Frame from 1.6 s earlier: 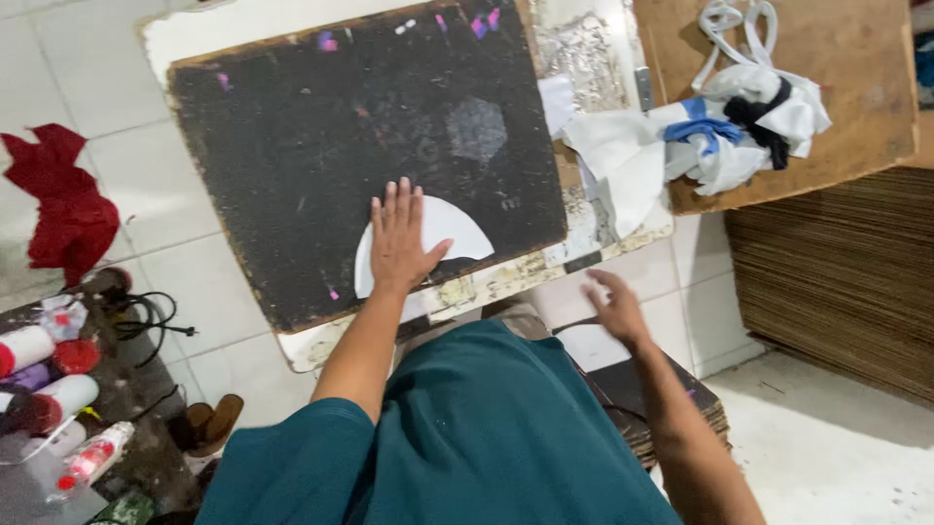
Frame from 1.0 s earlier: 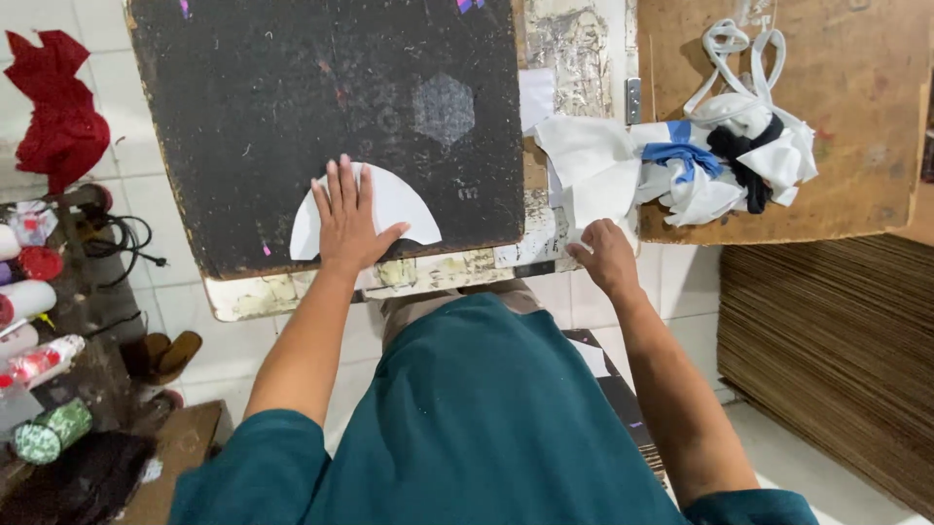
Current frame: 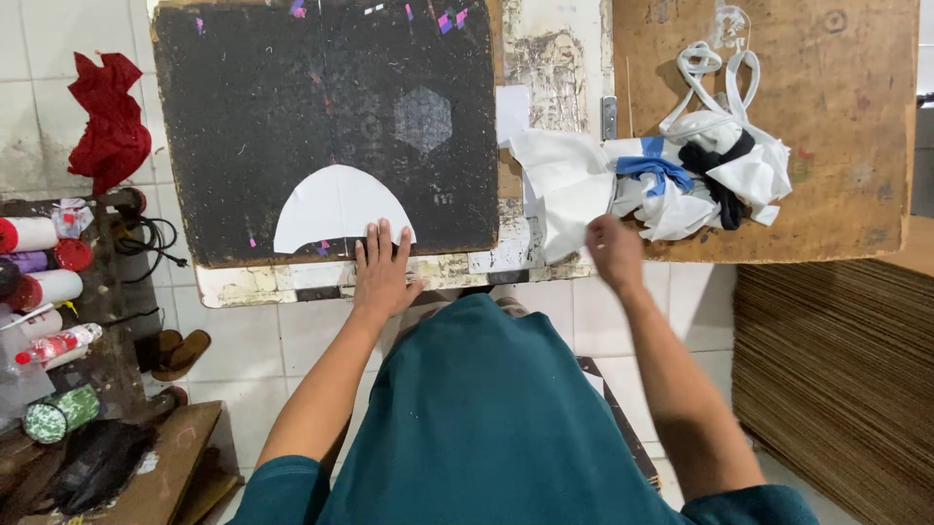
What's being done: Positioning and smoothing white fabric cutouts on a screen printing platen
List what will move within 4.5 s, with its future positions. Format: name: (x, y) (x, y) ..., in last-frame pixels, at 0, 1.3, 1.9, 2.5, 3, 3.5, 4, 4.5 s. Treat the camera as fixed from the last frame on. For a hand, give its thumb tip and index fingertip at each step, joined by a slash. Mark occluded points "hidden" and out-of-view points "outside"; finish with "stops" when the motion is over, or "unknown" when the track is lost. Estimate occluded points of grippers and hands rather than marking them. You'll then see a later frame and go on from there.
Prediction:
white semicircular fabric cutout: (572, 197) (345, 237) (321, 54) (330, 46) (331, 54) (323, 42) stops
left hand: (427, 282)/(407, 231) (299, 268)/(299, 259) (228, 48)/(235, 31) (266, 73)/(268, 64) (257, 74)/(260, 68) (271, 63)/(259, 44) (337, 121)/(331, 70) (306, 99)/(281, 53)
right hand: (588, 234)/(590, 226) (360, 203)/(360, 200) (373, 31)/(375, 34) (385, 69)/(389, 64) (389, 85)/(392, 80) (368, 74)/(360, 48) (310, 86)/(322, 50) (299, 65)/(282, 21)

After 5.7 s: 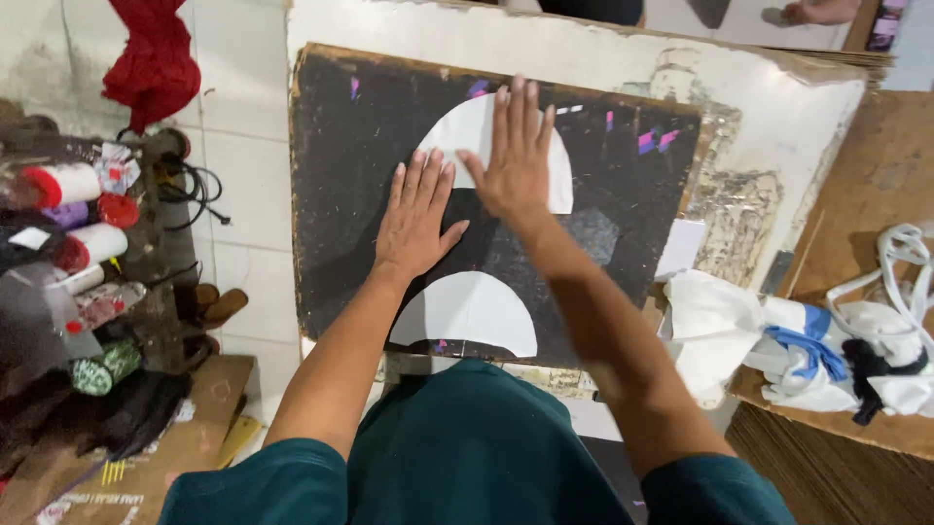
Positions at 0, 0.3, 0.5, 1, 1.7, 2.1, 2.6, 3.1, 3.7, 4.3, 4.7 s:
white semicircular fabric cutout: hidden hidden hidden (711, 337) (711, 337) (713, 338) (713, 338) (713, 341) (717, 348) (721, 407) (533, 446)
left hand: (467, 220)/(451, 164) (468, 229)/(449, 170) (447, 252)/(419, 196) (298, 381)/(254, 371) (493, 425)/(478, 401) (449, 450)/(430, 437) (492, 459)/(473, 437) (481, 456)/(462, 434) (468, 446)/(453, 425) (420, 460)/(411, 429) outside/(502, 470)
right hand: (453, 147)/(503, 89) (508, 232)/(552, 187) (530, 275)/(571, 228) (693, 427)/(698, 421) (664, 415)/(683, 403) (672, 405)/(679, 398) (662, 398)/(676, 396) (670, 401)/(678, 396) (669, 403)/(677, 400) (785, 425)/(794, 415) (565, 440)/(555, 438)

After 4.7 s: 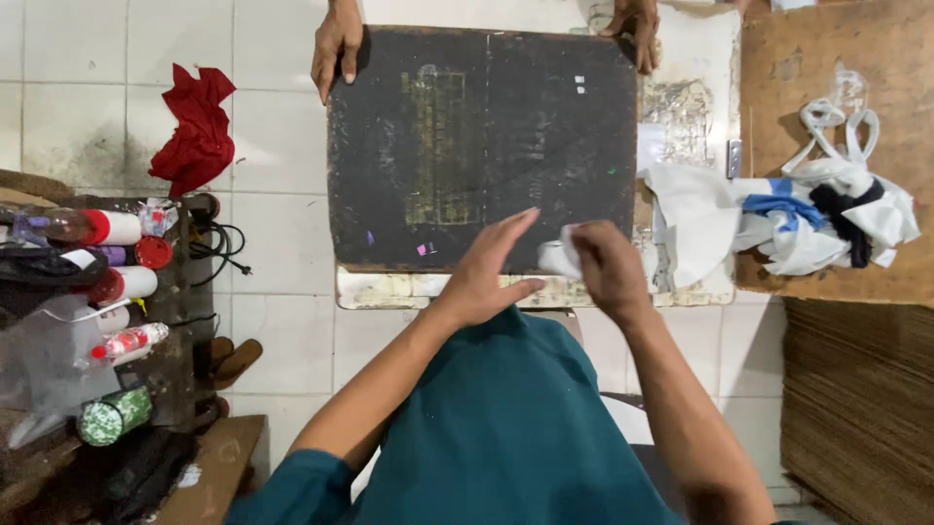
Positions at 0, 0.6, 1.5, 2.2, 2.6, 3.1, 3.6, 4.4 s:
white semicircular fabric cutout: (559, 257) (508, 241) (485, 190) (482, 219) stops
left hand: (545, 288)/(534, 215) (472, 261)/(468, 262) (436, 217)/(436, 215) (430, 252)/(431, 251) (430, 253)/(429, 253) (497, 271)/(490, 225) (480, 275)/(457, 225) (461, 303)/(451, 252)
right hand: (585, 247)/(576, 233) (557, 217)/(553, 206) (541, 221)/(538, 220) (537, 262)/(539, 257) (538, 262)/(540, 257) (503, 291)/(507, 246) (475, 213)/(487, 166) (486, 294)/(504, 239)

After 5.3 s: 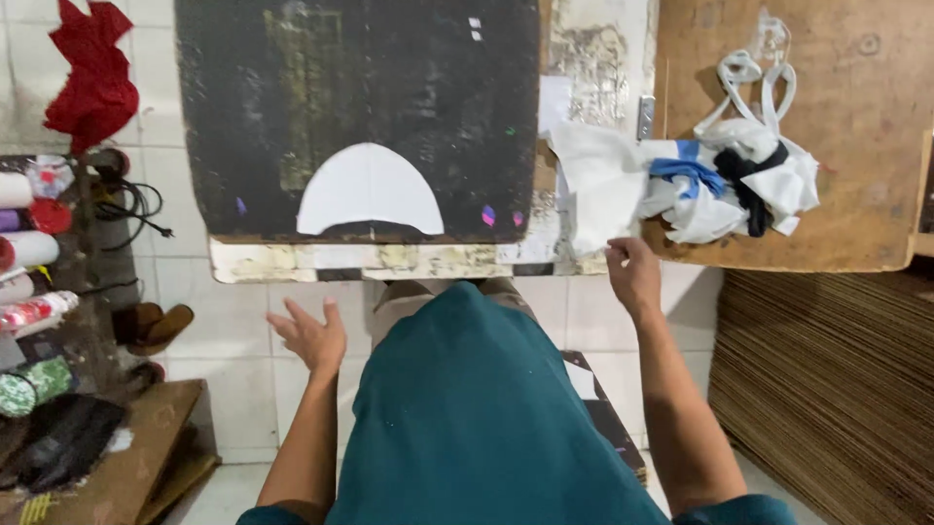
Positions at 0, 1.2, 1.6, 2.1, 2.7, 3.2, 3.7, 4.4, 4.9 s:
white semicircular fabric cutout: (603, 182) (608, 210) (597, 214) (429, 240) (366, 132) (397, 80) (399, 99) outside (367, 18)
left hand: (333, 302)/(288, 302) (413, 314)/(396, 306) (474, 285)/(467, 252) (433, 266)/(433, 243) (301, 153)/(298, 143) (369, 97)/(362, 37) (360, 132)/(361, 131) outside (298, 44)/(302, 35)
right hand: (608, 250)/(610, 240) (646, 223)/(644, 216) (603, 210)/(590, 196) (441, 224)/(435, 213) (450, 125)/(458, 133) (373, 96)/(378, 98) (419, 36)/(416, 33) outside (437, 66)/(438, 59)

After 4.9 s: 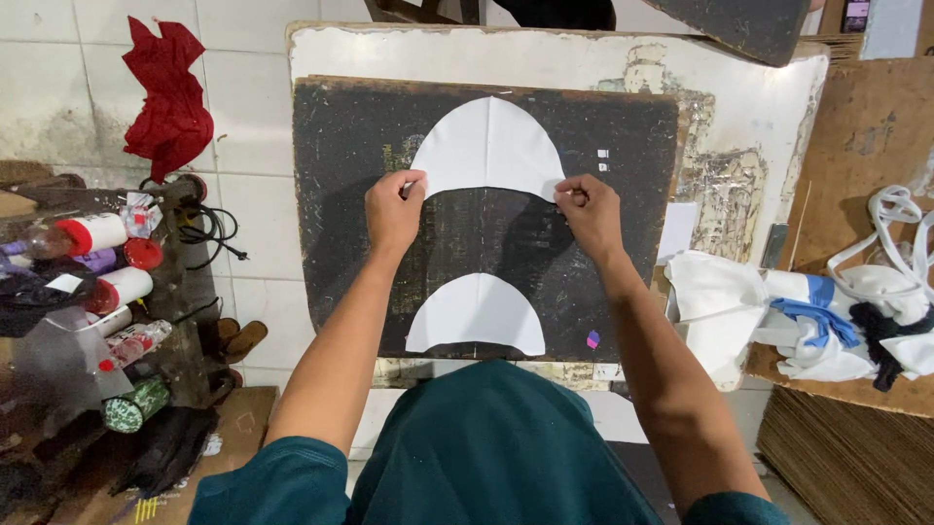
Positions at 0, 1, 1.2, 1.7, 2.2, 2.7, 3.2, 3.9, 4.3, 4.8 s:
left hand: (421, 188)/(424, 176) (422, 188)/(418, 187) (474, 199)/(474, 169) (483, 223)/(482, 173) (484, 223)/(466, 168) (468, 235)/(431, 185) (465, 243)/(425, 195) (466, 244)/(427, 195) (466, 253)/(432, 201) (381, 366)/(372, 353)
right hand: (559, 198)/(560, 189) (554, 206)/(558, 199) (516, 220)/(522, 175) (506, 122)/(524, 60) (480, 219)/(465, 163) (498, 240)/(526, 184) (496, 154)/(492, 145) (520, 138)/(524, 143) (629, 346)/(630, 353) (615, 428)/(614, 442)

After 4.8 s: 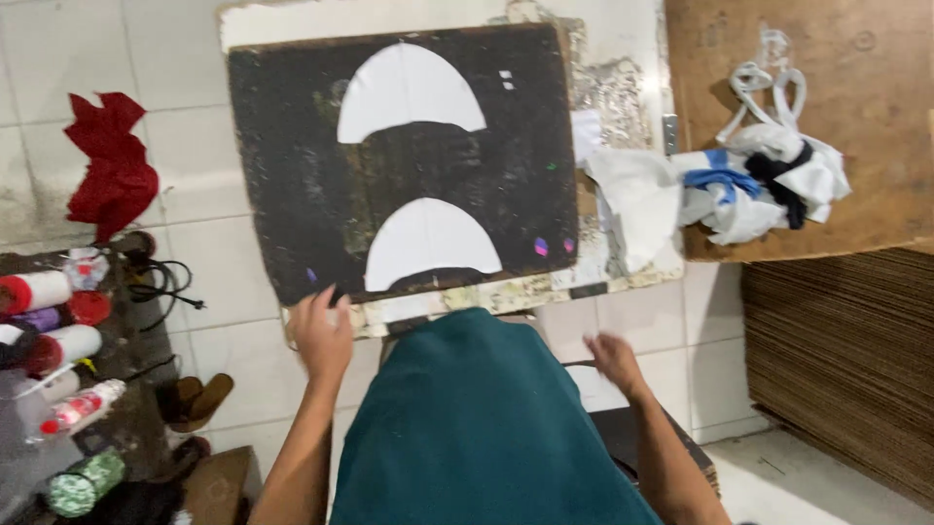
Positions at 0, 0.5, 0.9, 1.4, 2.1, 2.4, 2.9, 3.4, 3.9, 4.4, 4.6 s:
white semicircular fabric cutout: (639, 201) (639, 201) (639, 199) (654, 223) (645, 338) (582, 327) (487, 271) (422, 170) (425, 220) (427, 239) (427, 240)
left hand: (345, 301)/(333, 288) (450, 369)/(446, 373) (460, 388)/(448, 390) (533, 346)/(516, 330) (666, 362)/(639, 359) (581, 359)/(558, 355) (405, 294)/(404, 290) (336, 189)/(358, 186) (375, 261)/(375, 256) (377, 282)/(377, 281) (376, 284)/(376, 284)
right hand: (586, 340)/(589, 356) (640, 267)/(637, 260) (628, 269)/(637, 262) (726, 227)/(724, 219) (688, 337)/(681, 334) (609, 315)/(601, 314) (562, 249)/(563, 252) (514, 173)/(508, 180) (488, 252)/(487, 244) (488, 270)/(488, 264) (489, 271)/(488, 265)

